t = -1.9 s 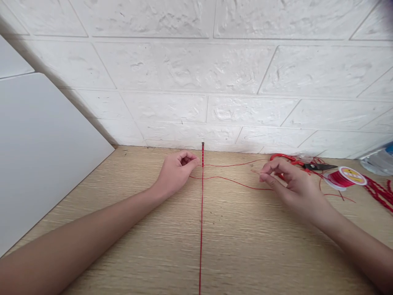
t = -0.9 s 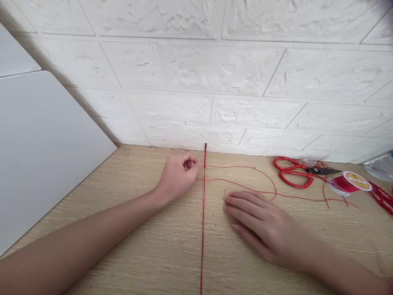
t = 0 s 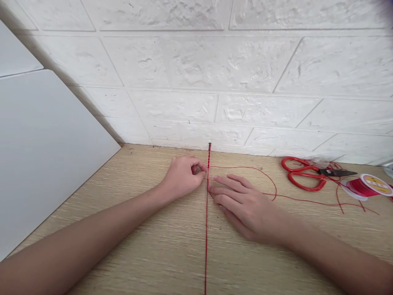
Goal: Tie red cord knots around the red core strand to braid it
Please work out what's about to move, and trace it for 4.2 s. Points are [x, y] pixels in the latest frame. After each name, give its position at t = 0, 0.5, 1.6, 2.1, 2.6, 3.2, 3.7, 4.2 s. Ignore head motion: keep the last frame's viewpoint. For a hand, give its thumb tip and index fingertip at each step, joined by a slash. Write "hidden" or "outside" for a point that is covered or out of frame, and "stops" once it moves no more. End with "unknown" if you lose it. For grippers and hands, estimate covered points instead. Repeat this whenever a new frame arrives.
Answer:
thin red knotting cord: [215, 167] [215, 166] [214, 167] [214, 167] [206, 168] stops
left hand: [203, 173]/[206, 175] [206, 178]/[208, 177] [201, 153]/[196, 156] [202, 146]/[197, 148] [171, 146]/[171, 147] [148, 149]/[149, 146] [193, 191]/[197, 185] [193, 188]/[189, 185]
right hand: [226, 208]/[213, 206] [223, 215]/[215, 206] [224, 215]/[214, 205] [224, 214]/[216, 206] [224, 215]/[217, 207] [224, 214]/[212, 202] [228, 203]/[216, 195] [232, 194]/[225, 192]

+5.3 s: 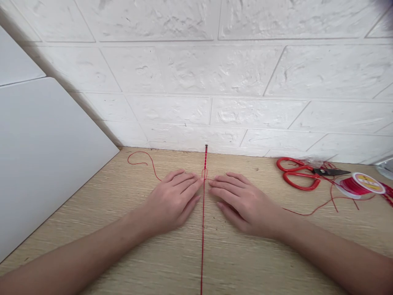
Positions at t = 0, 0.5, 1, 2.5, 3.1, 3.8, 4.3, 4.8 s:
left hand: [196, 198]/[208, 184] [196, 196]/[206, 183] [196, 192]/[201, 178] [202, 171]/[199, 174] [202, 173]/[196, 179] [199, 173]/[196, 181] [199, 173]/[195, 181] [201, 181]/[193, 191]
right hand: [222, 206]/[207, 193] [222, 204]/[208, 191] [224, 194]/[215, 185] [210, 171]/[211, 175] [210, 172]/[214, 177] [212, 172]/[214, 177] [212, 173]/[215, 178] [211, 172]/[212, 174]

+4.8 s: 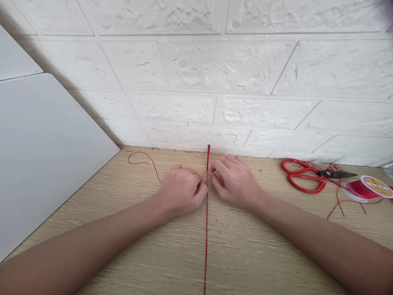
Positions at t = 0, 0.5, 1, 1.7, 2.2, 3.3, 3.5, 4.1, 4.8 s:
thin red knotting cord: [206, 170] [210, 170] [210, 173] [215, 172] [217, 172] [215, 176] [215, 176] [212, 188] [215, 171]
left hand: [203, 182]/[195, 192] [215, 208]/[207, 215] [205, 187]/[212, 172] [201, 177]/[209, 180] [198, 178]/[208, 183] stops
right hand: [214, 173]/[214, 175] [209, 185]/[222, 197] [217, 192]/[218, 193] [251, 178]/[271, 193] unknown

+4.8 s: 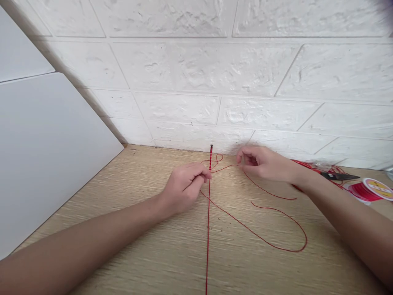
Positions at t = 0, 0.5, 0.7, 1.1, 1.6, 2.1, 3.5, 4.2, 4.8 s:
thin red knotting cord: [217, 170] [218, 172] [217, 173] [217, 174] [212, 169] [212, 167] [212, 182] stops
left hand: [200, 177]/[211, 181] [201, 176]/[212, 181] [201, 176]/[211, 181] [202, 177]/[211, 181] [197, 171]/[205, 172] [205, 195]/[205, 195] [204, 177]/[205, 179] [213, 188]/[211, 183] [210, 183]/[207, 187]
right hand: [244, 168]/[242, 168] [248, 183]/[246, 179] [236, 176]/[250, 178] [247, 172]/[256, 174] [223, 184]/[227, 187] [221, 174]/[220, 172] [222, 190]/[210, 171] [220, 186]/[211, 169] [219, 186]/[213, 182]

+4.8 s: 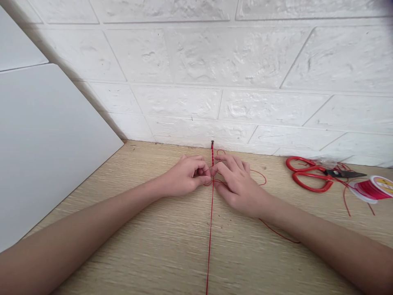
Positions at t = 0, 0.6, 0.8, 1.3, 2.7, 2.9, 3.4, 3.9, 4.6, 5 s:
left hand: [211, 180]/[207, 183] [210, 178]/[207, 180] [211, 175]/[206, 177] [204, 149]/[198, 155] [197, 166]/[193, 170] [175, 153]/[174, 157] [196, 169]/[193, 174] [169, 167]/[166, 170] [200, 175]/[195, 175] [201, 173]/[193, 174]
right hand: [220, 182]/[214, 178] [219, 181]/[215, 182] [219, 181]/[215, 183] [220, 181]/[217, 184] [221, 180]/[216, 182] [221, 181]/[216, 182] [220, 180]/[216, 182] [220, 180]/[217, 183] [229, 183]/[216, 175] [226, 181]/[215, 175]

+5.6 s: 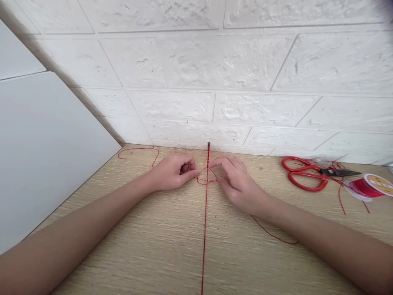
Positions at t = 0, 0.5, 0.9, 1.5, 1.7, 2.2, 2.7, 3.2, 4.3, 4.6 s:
thin red knotting cord: [207, 180] [207, 180] [208, 180] [208, 177] [207, 177] [208, 173] [208, 171] stops
left hand: [199, 173]/[193, 174] [197, 174]/[196, 173] [195, 171]/[196, 170] [198, 177]/[201, 174] [201, 177]/[199, 179] [195, 171]/[192, 172] [198, 171]/[195, 173] [202, 171]/[202, 169] [202, 170]/[198, 173] [201, 171]/[196, 177]
right hand: [229, 184]/[209, 171] [228, 183]/[207, 170] [227, 183]/[208, 170] [221, 180]/[215, 173] [216, 181]/[217, 182] [220, 175]/[222, 176] [219, 173]/[219, 176] [213, 172]/[214, 170] [211, 170]/[213, 174] [211, 171]/[214, 177]

